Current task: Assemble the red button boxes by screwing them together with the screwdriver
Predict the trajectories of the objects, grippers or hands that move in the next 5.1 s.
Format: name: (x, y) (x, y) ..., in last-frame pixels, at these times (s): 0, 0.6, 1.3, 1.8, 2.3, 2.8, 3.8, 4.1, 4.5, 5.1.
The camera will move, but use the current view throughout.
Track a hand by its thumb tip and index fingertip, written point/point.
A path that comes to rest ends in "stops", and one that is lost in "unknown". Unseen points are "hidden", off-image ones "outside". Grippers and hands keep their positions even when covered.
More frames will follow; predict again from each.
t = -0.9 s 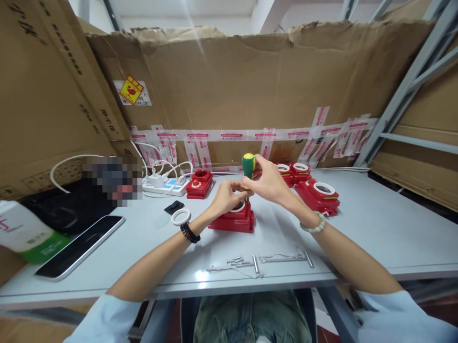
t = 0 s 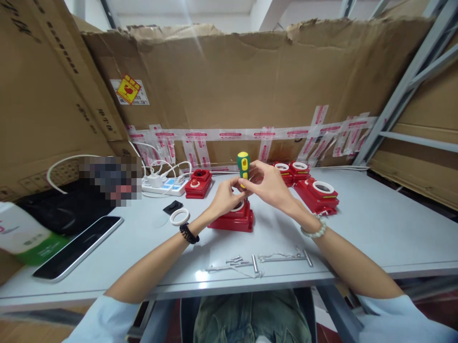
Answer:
green and yellow screwdriver: (243, 171) (257, 164) (269, 160) (268, 161) (241, 176) (239, 184) (227, 184) (230, 186) (233, 184) (235, 182)
red button box cover: (233, 213) (232, 215) (228, 208) (228, 209) (251, 213) (248, 215) (253, 212) (252, 212) (248, 214) (248, 215)
red button box base: (232, 226) (232, 226) (230, 221) (231, 223) (256, 223) (254, 225) (255, 223) (256, 222) (252, 222) (251, 223)
white plastic ring: (237, 207) (235, 204) (232, 201) (233, 201) hidden hidden (257, 205) hidden hidden hidden
left hand: (252, 191)/(248, 191) (249, 200)/(251, 199) (246, 248)/(248, 248) (224, 221)/(226, 202) (247, 226)/(242, 205) (248, 225)/(243, 212) (249, 224)/(244, 214) (248, 225)/(244, 207) (241, 215)/(240, 217) (244, 216)/(235, 216)
right hand: (242, 179)/(244, 172) (253, 171)/(254, 168) (261, 166)/(270, 157) (261, 170)/(271, 142) (236, 183)/(242, 154) (236, 193)/(238, 165) (224, 188)/(213, 175) (218, 190)/(223, 181) (221, 186)/(224, 169) (228, 186)/(230, 173)

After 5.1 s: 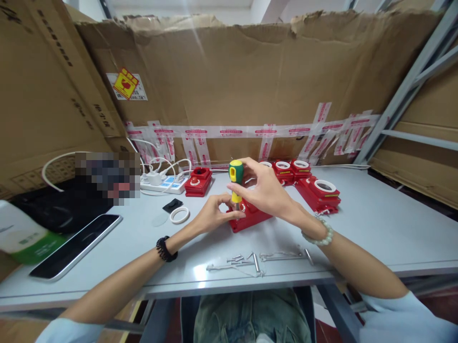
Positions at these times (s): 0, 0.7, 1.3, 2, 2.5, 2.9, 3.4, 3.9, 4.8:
green and yellow screwdriver: (236, 180) (241, 183) (247, 182) (249, 182) (251, 183) (252, 183) (249, 181) (260, 169) (238, 175)
small silver screw: hidden hidden hidden hidden hidden hidden (247, 215) (237, 228) (213, 259)
left hand: (245, 215)/(236, 215) (249, 213)/(245, 214) (250, 215)/(251, 216) (254, 215)/(247, 216) (255, 216)/(247, 212) (254, 216)/(246, 213) (247, 221)/(244, 222) (237, 245)/(237, 247) (248, 225)/(244, 207)
right hand: (229, 184)/(231, 171) (234, 190)/(238, 181) (238, 187)/(237, 176) (240, 191)/(240, 179) (239, 190)/(240, 178) (236, 190)/(239, 177) (236, 190)/(249, 184) (247, 178)/(258, 160) (232, 181)/(236, 161)

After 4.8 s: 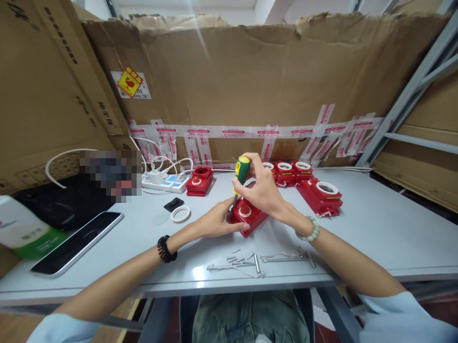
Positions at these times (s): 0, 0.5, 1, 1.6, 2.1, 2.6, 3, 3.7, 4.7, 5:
green and yellow screwdriver: (240, 175) (232, 177) (234, 177) (235, 181) (233, 181) (233, 180) (234, 179) (233, 177) (229, 173) (227, 173)
left hand: (250, 226)/(245, 208) (253, 224)/(248, 206) (253, 225)/(248, 207) (253, 225)/(247, 206) (253, 225)/(247, 205) (253, 225)/(248, 205) (253, 226)/(248, 205) (237, 202)/(239, 203) (240, 203)/(238, 198) (240, 203)/(233, 202)
right hand: (235, 181)/(239, 161) (222, 177)/(231, 169) (222, 176)/(233, 172) (227, 168)/(235, 169) (228, 180)/(222, 172) (228, 180)/(221, 172) (230, 183)/(220, 173) (231, 176)/(221, 165) (222, 174)/(220, 164) (222, 176)/(221, 167)

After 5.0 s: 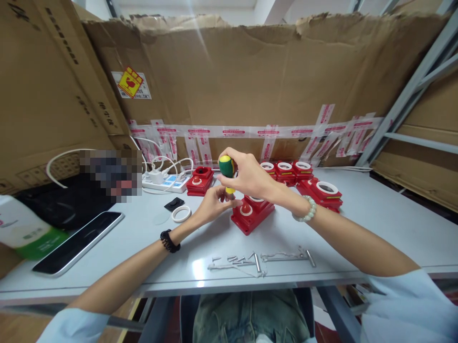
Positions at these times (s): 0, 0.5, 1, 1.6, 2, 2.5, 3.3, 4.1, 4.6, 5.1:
green and yellow screwdriver: (228, 172) (232, 168) (261, 163) (303, 157) (283, 172) (273, 180) (265, 183) (267, 185) (263, 192) (265, 189)
red button box cover: (252, 209) (252, 209) (252, 209) (256, 204) (246, 206) (241, 187) (243, 181) (222, 176) (208, 194) (231, 191)
white plastic ring: (257, 198) (257, 198) (257, 198) (260, 193) (249, 197) (240, 177) (238, 176) (213, 169) (197, 191) (221, 187)
small silver screw: hidden (235, 205) (233, 225) (231, 256) stops
left hand: (241, 202)/(234, 201) (237, 206)/(234, 207) (238, 249)/(236, 250) (263, 222)/(250, 186) (245, 223)/(248, 191) (239, 203)/(239, 171) (244, 192)/(244, 181) (236, 193)/(234, 176) (220, 216)/(226, 193) unknown
right hand: (223, 176)/(222, 166) (224, 172)/(226, 161) (251, 164)/(256, 148) (290, 154)/(299, 142) (270, 173)/(275, 170) (257, 188)/(258, 169) (248, 185)/(252, 185) (246, 184)/(252, 180) (241, 190)/(244, 191) (244, 191)/(248, 193)

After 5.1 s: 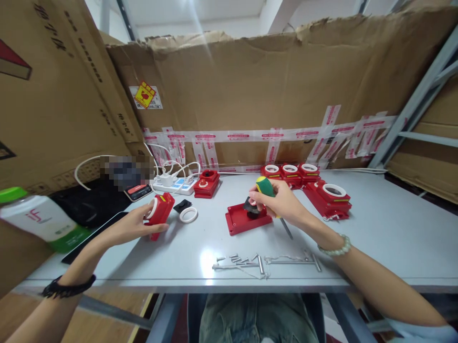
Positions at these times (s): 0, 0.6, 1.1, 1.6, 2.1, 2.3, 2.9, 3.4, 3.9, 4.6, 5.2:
green and yellow screwdriver: (268, 191) (285, 201) (279, 224) (291, 241) (264, 220) (272, 213) (281, 198) (280, 198) (278, 203) (276, 206) (289, 193)
red button box cover: (234, 193) (263, 188) (260, 209) (257, 207) (244, 216) (252, 209) (263, 193) (263, 190) (262, 193) (258, 197) (274, 178)
white plastic ring: (224, 189) (254, 185) (246, 199) (245, 196) (233, 214) (240, 206) (251, 194) (252, 194) (248, 194) (189, 205) (189, 208)
right hand: (247, 193)/(251, 195) (257, 196)/(257, 178) (256, 187)/(257, 206) (257, 190)/(255, 199) (246, 232)/(246, 195) (250, 230)/(254, 188) (253, 214)/(266, 177) (254, 211)/(267, 176) (251, 216)/(264, 178) (254, 218)/(261, 177) (262, 197)/(277, 163)

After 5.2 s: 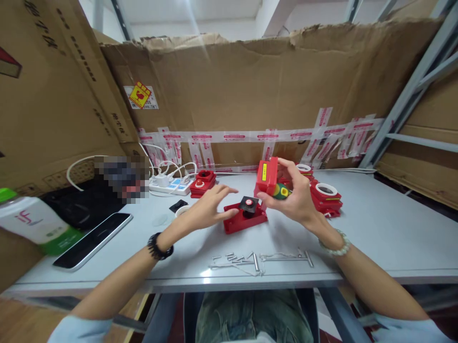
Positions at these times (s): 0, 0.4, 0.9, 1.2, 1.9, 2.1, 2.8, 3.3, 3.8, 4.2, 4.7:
green and yellow screwdriver: (281, 191) (282, 190) (279, 188) (276, 188) (289, 173) (287, 173) (290, 171) (294, 169) (329, 181) (291, 193) (256, 197)
red button box cover: (267, 177) (269, 176) (265, 177) (258, 187) (243, 200) (245, 208) (226, 182) (224, 179) (220, 178) stops
red button box base: (244, 219) (244, 219) (244, 219) (244, 219) (244, 219) (247, 222) (229, 192) (228, 188) (221, 189) stops
black square plate with red mark: (248, 203) (228, 192) (192, 201) (171, 206) stops
red button box with white ring: (326, 198) (326, 198) (326, 198) (326, 198) (326, 198) (326, 198) (326, 198) (326, 198) (321, 199) (286, 207) (245, 212)
left hand: (235, 212)/(238, 194) (234, 203)/(235, 187) (183, 201)/(180, 191) (241, 208)/(241, 175) (243, 214)/(247, 185) (244, 224)/(249, 198) (237, 189)/(223, 175) (233, 187)/(226, 174) (240, 216)/(239, 201) (233, 222)/(234, 204) (242, 228)/(246, 188)
right hand: (256, 196)/(270, 162) (257, 194)/(273, 160) (257, 191)/(268, 163) (256, 191)/(257, 172) (267, 174)/(272, 171) (268, 172)/(273, 173) (273, 170)/(275, 169) (279, 167)/(283, 166) (311, 189)/(326, 186) (284, 206)/(286, 193) (246, 203)/(246, 194)

